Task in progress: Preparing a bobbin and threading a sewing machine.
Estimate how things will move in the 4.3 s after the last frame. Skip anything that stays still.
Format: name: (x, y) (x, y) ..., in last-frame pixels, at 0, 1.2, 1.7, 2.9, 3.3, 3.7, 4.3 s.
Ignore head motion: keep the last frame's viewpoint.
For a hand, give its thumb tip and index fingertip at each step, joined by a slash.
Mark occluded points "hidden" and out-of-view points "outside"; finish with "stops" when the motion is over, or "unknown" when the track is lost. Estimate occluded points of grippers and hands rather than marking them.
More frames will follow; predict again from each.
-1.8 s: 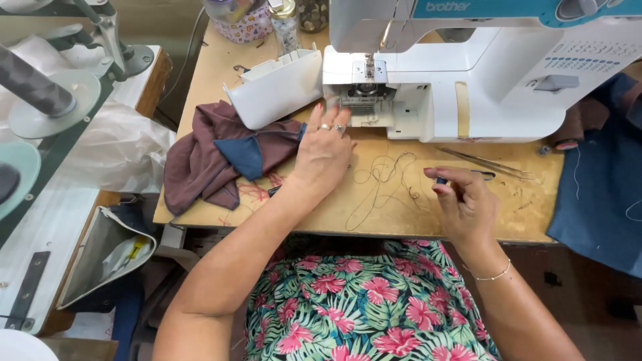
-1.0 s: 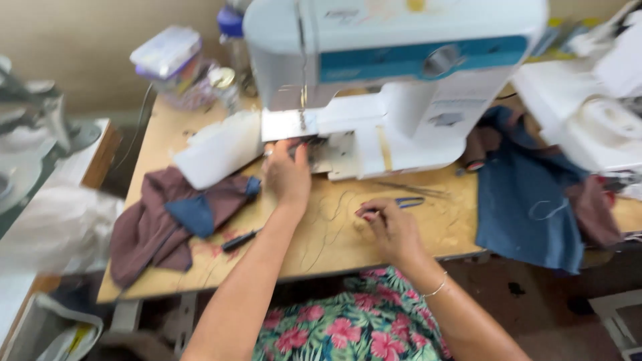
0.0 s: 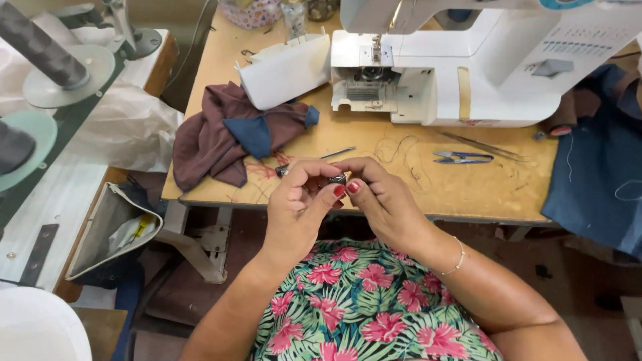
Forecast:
metal bobbin case: (337, 179) (350, 145) (265, 112) (359, 167) (351, 162) (353, 169) (354, 178)
bobbin with blue thread: hidden hidden hidden (388, 177) (369, 175) (380, 167) (360, 179)
left hand: (341, 184)/(337, 170) (351, 154)/(352, 134) (271, 118)/(264, 106) (364, 177)/(365, 161) (359, 176)/(355, 152) (353, 173)/(349, 158) (361, 187)/(354, 166)
right hand: (351, 179)/(336, 167) (363, 146)/(353, 148) (476, 153)/(469, 154) (377, 178)/(406, 137) (358, 187)/(373, 148) (382, 169)/(378, 159) (377, 181)/(361, 174)

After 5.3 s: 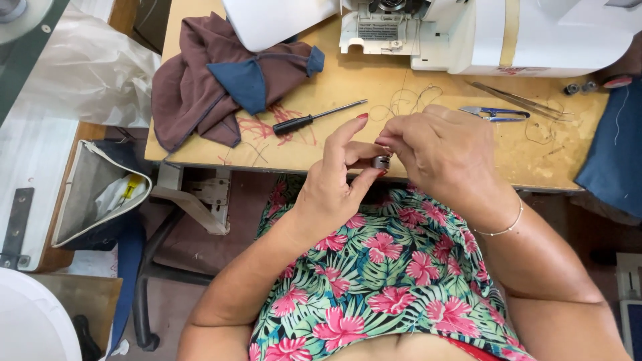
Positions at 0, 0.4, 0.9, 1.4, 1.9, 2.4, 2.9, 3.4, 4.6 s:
metal bobbin case: (381, 161) (358, 141) (358, 132) (356, 129) (385, 21) (402, 11) hidden hidden hidden
left hand: (378, 166)/(364, 115) (355, 149)/(344, 120) (351, 140)/(349, 119) (347, 129)/(345, 120) (366, 38)/(376, 16) (390, 35)/(390, 8) (404, 37)/(395, 5) (400, 35)/(391, 6) (374, 12)/(380, 14)
right hand: (383, 133)/(388, 133) (397, 179)/(402, 172) (407, 158)/(409, 151) (358, 132)/(355, 112) (387, 33)/(397, 19) (402, 17)/(417, 11) (406, 12)/outside (419, 7)/outside (419, 62)/outside

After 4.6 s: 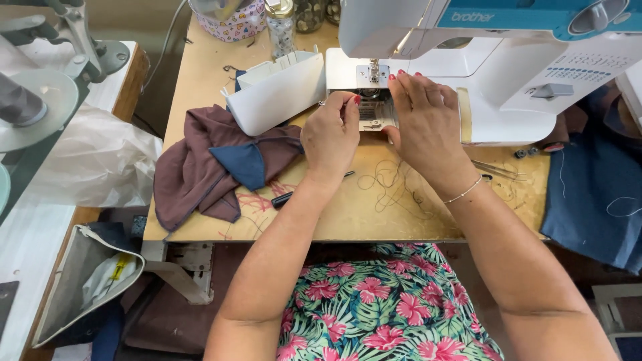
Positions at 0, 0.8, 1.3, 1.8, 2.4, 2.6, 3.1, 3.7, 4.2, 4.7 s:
white hinged bobbin cover: (373, 116) (367, 97) (394, 100) stops
loose dark thread: (386, 183) (386, 183) (386, 183) (395, 187) (396, 170) (394, 196) (404, 195) (424, 178) (413, 186) (396, 188)
left hand: (352, 102)/(356, 102) (352, 126)/(357, 126) (395, 96)/(417, 78) (377, 120)/(361, 139) (440, 123)/(431, 134) (423, 85)/(420, 70) outside outside outside (410, 55)/(420, 61)
right hand: (390, 133)/(394, 82) (395, 115)/(400, 85) (439, 125)/(424, 103) (414, 126)/(397, 119) (397, 224)/(380, 221) (420, 197)/(418, 178) (441, 212)/(446, 199) (411, 226)/(411, 202) (409, 235)/(405, 224) (418, 255)/(415, 245)

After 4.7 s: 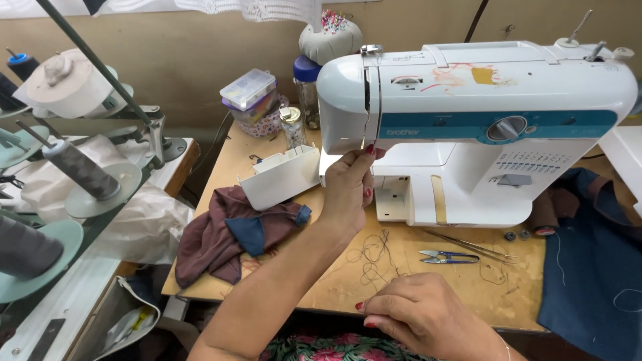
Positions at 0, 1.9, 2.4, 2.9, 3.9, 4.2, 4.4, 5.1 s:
loose dark thread: (375, 259) (387, 268) stops
left hand: (371, 151)/(382, 155) (326, 57)/(350, 73) (321, 54)/(331, 71) (352, 196)/(347, 189) (353, 191)/(355, 170) (344, 181)/(346, 169) (344, 181)/(352, 169) (338, 180)/(347, 169)

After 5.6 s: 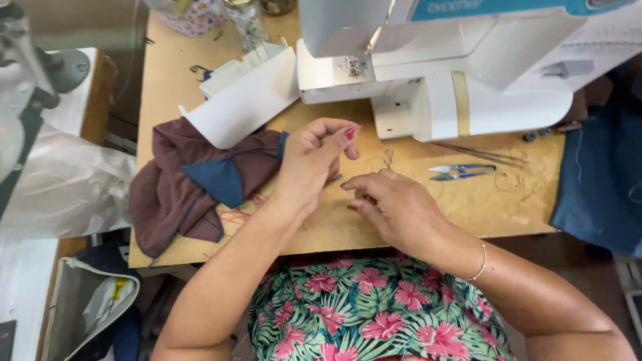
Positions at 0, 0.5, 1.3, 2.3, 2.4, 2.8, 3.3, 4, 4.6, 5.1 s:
blue thread snips: (462, 171) (448, 170) (395, 225) (417, 195) stops
left hand: (351, 134)/(356, 126) (361, 215)/(369, 213) (369, 244)/(373, 248) (367, 175)/(338, 171) (361, 142)/(335, 149) (358, 93)/(352, 74) (362, 95)/(348, 79) (339, 77)/(334, 85) (349, 66)/(328, 92) (347, 66)/(339, 76)
right hand: (355, 205)/(350, 190) (469, 170)/(456, 159) (393, 231)/(401, 215) (359, 140)/(353, 132) (370, 120)/(371, 117) (370, 79)/(373, 81) (359, 73)/(359, 83) (362, 83)/(364, 79) (376, 73)/(375, 90) (377, 76)/(377, 92)

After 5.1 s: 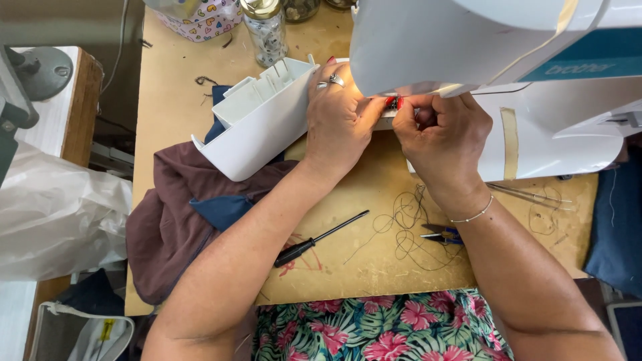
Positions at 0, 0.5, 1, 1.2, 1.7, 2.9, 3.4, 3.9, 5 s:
left hand: (381, 92)/(370, 101) (383, 93)/(371, 100) (382, 93)/(370, 101) (382, 93)/(371, 101) (380, 92)/(372, 98) (379, 92)/(362, 110) (404, 181)/(412, 182) (394, 139)/(389, 136) (378, 95)/(372, 108)
right hand: (414, 104)/(414, 123) (415, 104)/(419, 127) (417, 103)/(426, 131) (418, 104)/(426, 132) (409, 99)/(423, 130) (410, 97)/(418, 121) (407, 106)/(407, 108) (411, 103)/(413, 103) (406, 106)/(410, 110)

